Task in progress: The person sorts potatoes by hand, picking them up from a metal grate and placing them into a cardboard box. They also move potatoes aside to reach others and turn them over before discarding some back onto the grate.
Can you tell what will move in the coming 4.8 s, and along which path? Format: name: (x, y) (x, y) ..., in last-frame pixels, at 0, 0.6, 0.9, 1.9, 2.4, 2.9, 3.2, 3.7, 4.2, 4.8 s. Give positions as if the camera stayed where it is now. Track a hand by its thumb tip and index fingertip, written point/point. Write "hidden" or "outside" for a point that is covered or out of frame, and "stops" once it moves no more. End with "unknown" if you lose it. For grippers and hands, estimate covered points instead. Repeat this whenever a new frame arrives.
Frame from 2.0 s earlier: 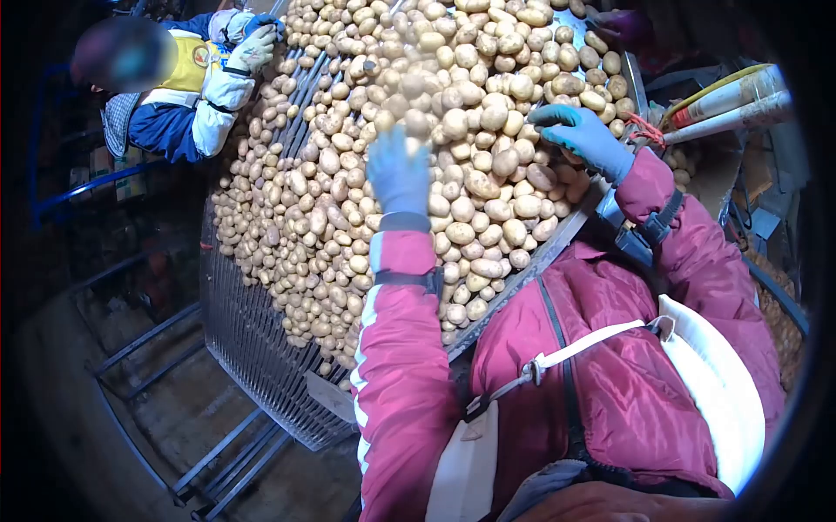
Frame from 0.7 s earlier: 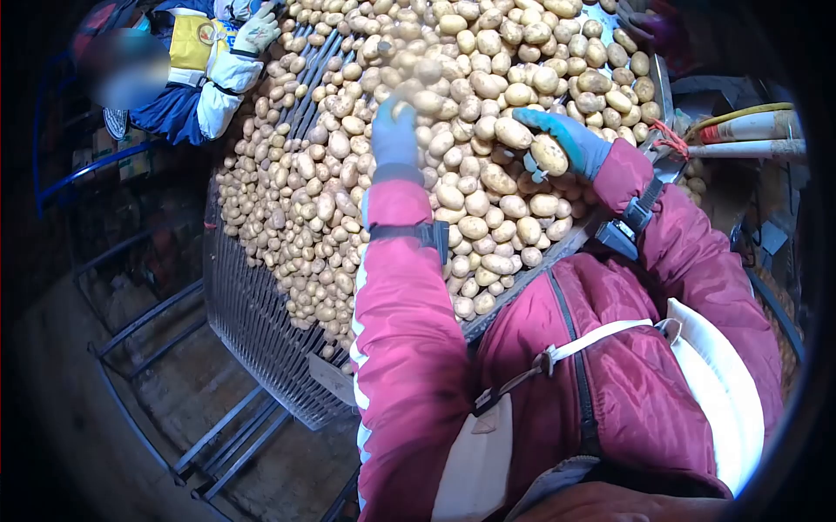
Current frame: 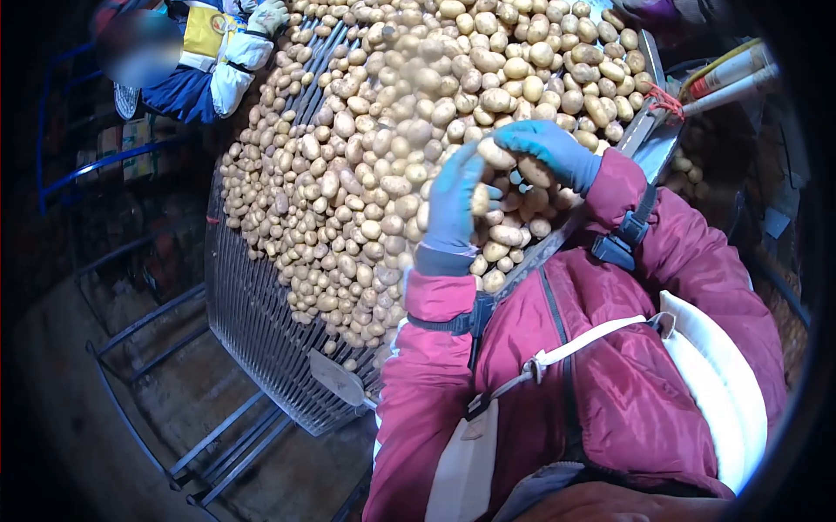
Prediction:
oval yellow potato with dark blemishes: (534, 170) (535, 227) (533, 260) (662, 293) (691, 326) (703, 279) (677, 302) (661, 319) (708, 240) hidden
round yellow potato: (478, 198) (468, 257) (486, 260) (650, 267) (691, 301) hidden hidden hidden hidden hidden
pale oval potato: (495, 153) (481, 233) (497, 238) (678, 266) (709, 307) hidden hidden hidden hidden hidden
left hand: (485, 167)/(478, 144) (468, 220)/(477, 196) (483, 227)/(485, 208) (470, 224)/(462, 199) (454, 195)/(438, 177) (447, 192)/(433, 175) (458, 197)/(443, 178) (453, 194)/(437, 174) (449, 193)/(434, 174) (465, 185)/(439, 161)
right hand: (504, 134)/(496, 145) (507, 183)/(493, 199) (506, 229)/(486, 219) (696, 256)/(653, 242) (723, 304)/(700, 281) (720, 263)/(709, 241) (687, 282)/(678, 271) (672, 306)/(665, 302) (718, 251)/(706, 241) (535, 212)/(517, 192)

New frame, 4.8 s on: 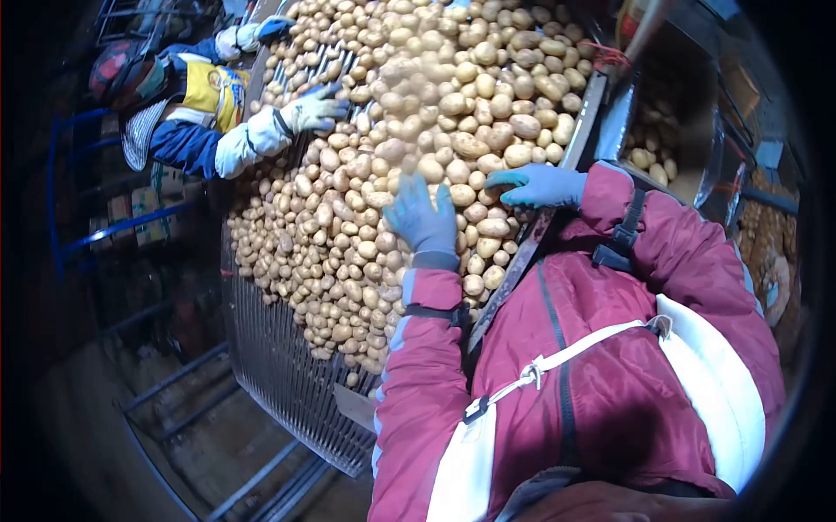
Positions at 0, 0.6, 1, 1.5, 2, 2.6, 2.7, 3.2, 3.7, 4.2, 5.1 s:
oblong tan potato: hidden hidden hidden (496, 145) (515, 142) (520, 147) (519, 143) (502, 102) (495, 113) (510, 128) (473, 209)
smooth pale potato: hidden hidden hidden hidden hidden hidden hidden hidden (434, 178) (465, 194) hidden
left hand: (442, 190)/(414, 173) (486, 91)/(455, 75) (390, 184)/(369, 178) (468, 154)/(448, 141) (407, 183)/(382, 173) (413, 186)/(398, 179) (430, 190)/(419, 180) (447, 190)/(435, 168) (449, 179)/(435, 164) (479, 200)/(444, 180) (395, 234)/(387, 227)
right hand: (508, 198)/(490, 186) (510, 166)/(495, 164) (477, 123)/(475, 134) (475, 131)/(484, 161) (496, 136)/(493, 156) (497, 141)/(500, 155) (496, 136)/(497, 153) (491, 80)/(472, 102) (498, 79)/(487, 104) (488, 117)/(484, 139) (446, 186)/(444, 208)

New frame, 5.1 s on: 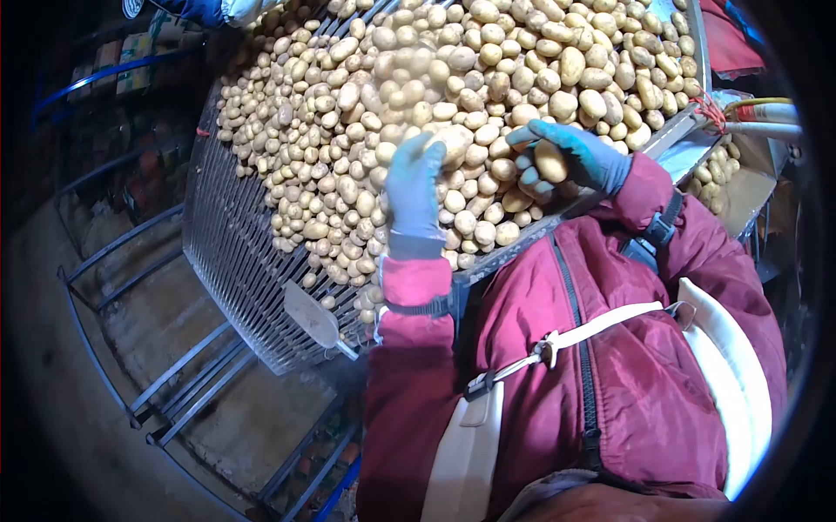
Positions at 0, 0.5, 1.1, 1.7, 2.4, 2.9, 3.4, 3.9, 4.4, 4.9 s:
oblong tan potato: (550, 162) (631, 198) hidden hidden hidden hidden hidden hidden hidden hidden
large pale oblong potato: (447, 145) (626, 161) hidden hidden hidden hidden hidden hidden hidden hidden
rounded tan potato: hidden hidden hidden hidden hidden hidden (476, 156) (545, 168) (537, 186) (502, 209)
oval yellow potato: hidden hidden hidden hidden hidden hidden hidden hidden (363, 202) (471, 201)
left hand: (444, 147)/(433, 135) (403, 173)/(394, 155) (437, 156)/(420, 134) (437, 181)/(413, 158) (456, 186)/(412, 162) (434, 183)/(411, 166) (489, 160)/(463, 138) (349, 208)/(338, 202) (374, 201)/(351, 195) (409, 215)/(395, 198)
right hand: (536, 125)/(515, 144) (636, 159)/(616, 161) (667, 135)/(659, 124) (613, 130)/(601, 128) (587, 140)/(584, 143) (584, 135)/(580, 138) (566, 121)/(559, 150) (529, 158)/(516, 171) (507, 170)/(497, 178) (458, 176)/(457, 202)

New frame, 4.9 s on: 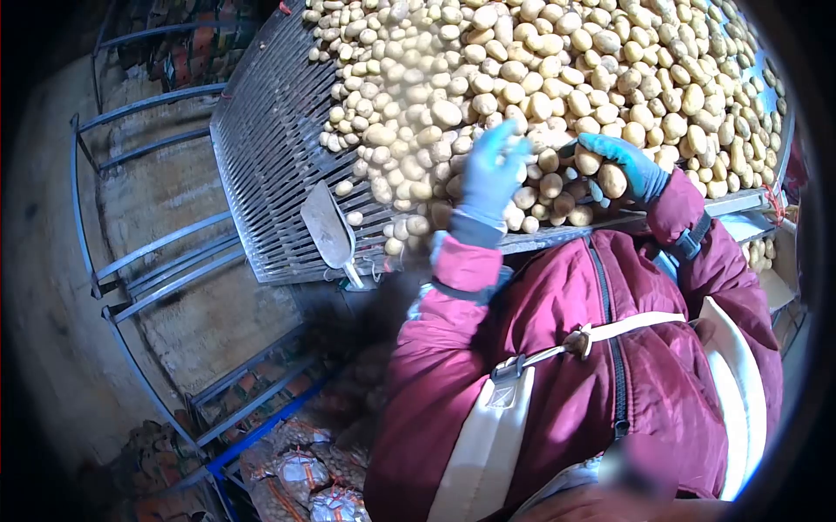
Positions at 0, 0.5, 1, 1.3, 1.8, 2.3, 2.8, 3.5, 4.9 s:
rounded tan potato: (611, 180) (613, 176) (589, 173) (591, 172) (605, 175) (616, 179) (603, 185) (656, 188) hidden
oval yellow potato: (587, 161) (594, 150) (568, 148) (569, 148) (585, 148) (599, 153) (585, 160) (646, 157) hidden
left hand: (521, 148)/(510, 126) (384, 132)/(364, 127) (416, 123)/(404, 105) (469, 191)/(463, 170) (454, 212)/(439, 191) (514, 198)/(489, 163) (497, 173)/(477, 148) (498, 140)/(486, 123) (532, 65)/(498, 38)
right hand: (587, 132)/(568, 157) (595, 127)/(574, 143) (570, 129)/(552, 146) (573, 131)/(554, 150) (589, 129)/(568, 146) (603, 136)/(578, 145) (596, 146)/(570, 152) (661, 146)/(632, 152) (605, 45)/(598, 24)

